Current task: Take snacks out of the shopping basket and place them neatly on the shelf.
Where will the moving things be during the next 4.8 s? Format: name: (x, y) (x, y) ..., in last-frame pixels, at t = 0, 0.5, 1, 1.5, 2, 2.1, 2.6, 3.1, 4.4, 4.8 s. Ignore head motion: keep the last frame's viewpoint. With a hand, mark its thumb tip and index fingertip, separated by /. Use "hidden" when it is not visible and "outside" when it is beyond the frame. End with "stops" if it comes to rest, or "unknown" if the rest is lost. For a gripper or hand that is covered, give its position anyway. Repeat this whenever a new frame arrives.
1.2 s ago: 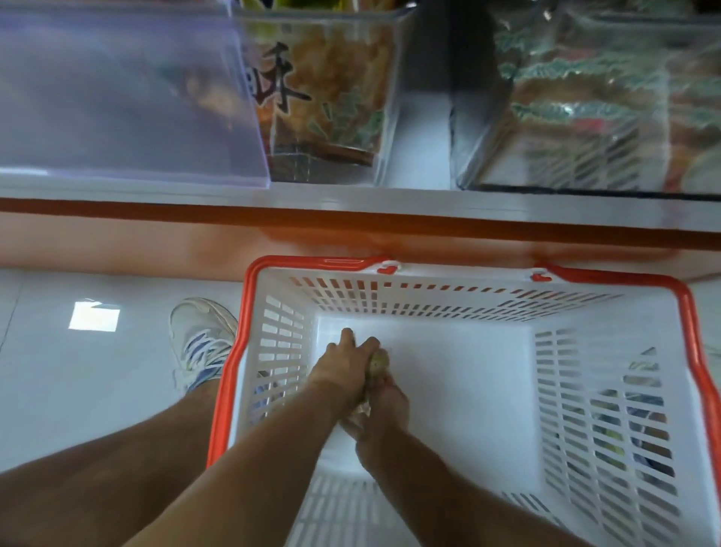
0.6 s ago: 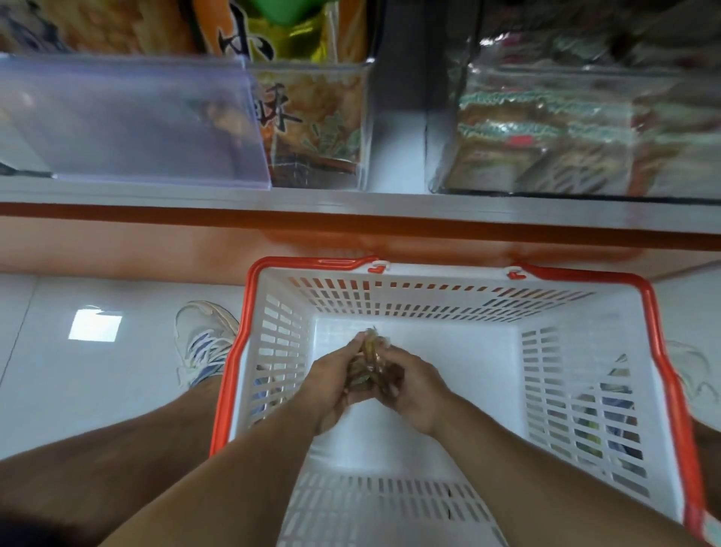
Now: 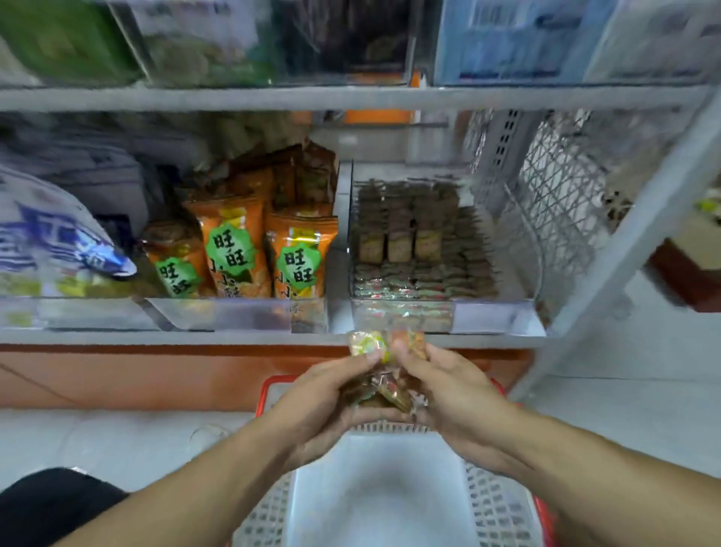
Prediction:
small wrapped biscuit with yellow label: (367, 345) (371, 240) (370, 239) (413, 321) (420, 302) (414, 296) (414, 301) (437, 323) (448, 195) (444, 185)
small wrapped biscuit with yellow label: (407, 344) (465, 254) (437, 280) (457, 293) (473, 292) (479, 254) (442, 275) (466, 347) (453, 204) (453, 203)
small clear-wrapped biscuit packet: (390, 390) (420, 277) (399, 275) (378, 326) (407, 353) (397, 351) (404, 345) (410, 367) (406, 288) (398, 255)
small clear-wrapped biscuit packet: (363, 390) hidden hidden hidden hidden hidden hidden hidden (394, 281) (364, 250)
left hand: (384, 353)/(403, 360) (395, 262)/(414, 261) (390, 260)/(403, 259) (434, 349)/(427, 342) (432, 316)/(436, 335) (422, 305)/(428, 323) (428, 303)/(435, 311) (449, 332)/(453, 345) (411, 251)/(421, 259) (378, 220)/(397, 219)
right hand: (392, 346)/(371, 347) (445, 279)/(430, 247) (426, 300)/(432, 247) (457, 317)/(437, 275) (459, 308)/(453, 253) (480, 277)/(489, 230) (446, 305)/(466, 277) (472, 343)/(443, 291) (454, 209)/(463, 174) (407, 203)/(401, 213)

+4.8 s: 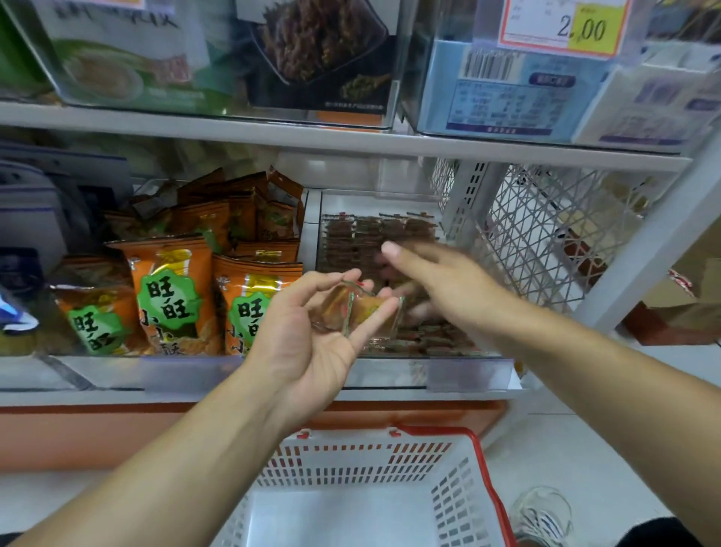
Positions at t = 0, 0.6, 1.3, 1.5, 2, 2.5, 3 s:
small wrapped biscuit with yellow label: (429, 247) (437, 260) (437, 260) (437, 260) (437, 260) hidden hidden
small clear-wrapped biscuit packet: (374, 315) (394, 325) (414, 320) (391, 350) (409, 314) (437, 262) (432, 271)
small clear-wrapped biscuit packet: (335, 308) (344, 286) (361, 311) (372, 313) (396, 308) (435, 257) (431, 261)
left hand: (352, 275)/(374, 273) (330, 271)/(366, 274) (359, 318)/(367, 272) (356, 307)/(382, 275) (386, 302)/(393, 259) (400, 377)/(394, 308) (381, 355)/(382, 301)
right hand: (384, 252)/(376, 261) (399, 344)/(401, 298) (410, 337)/(405, 311) (397, 338)/(374, 315) (417, 302)/(388, 296) (438, 265)/(436, 246) (441, 271)/(429, 237)

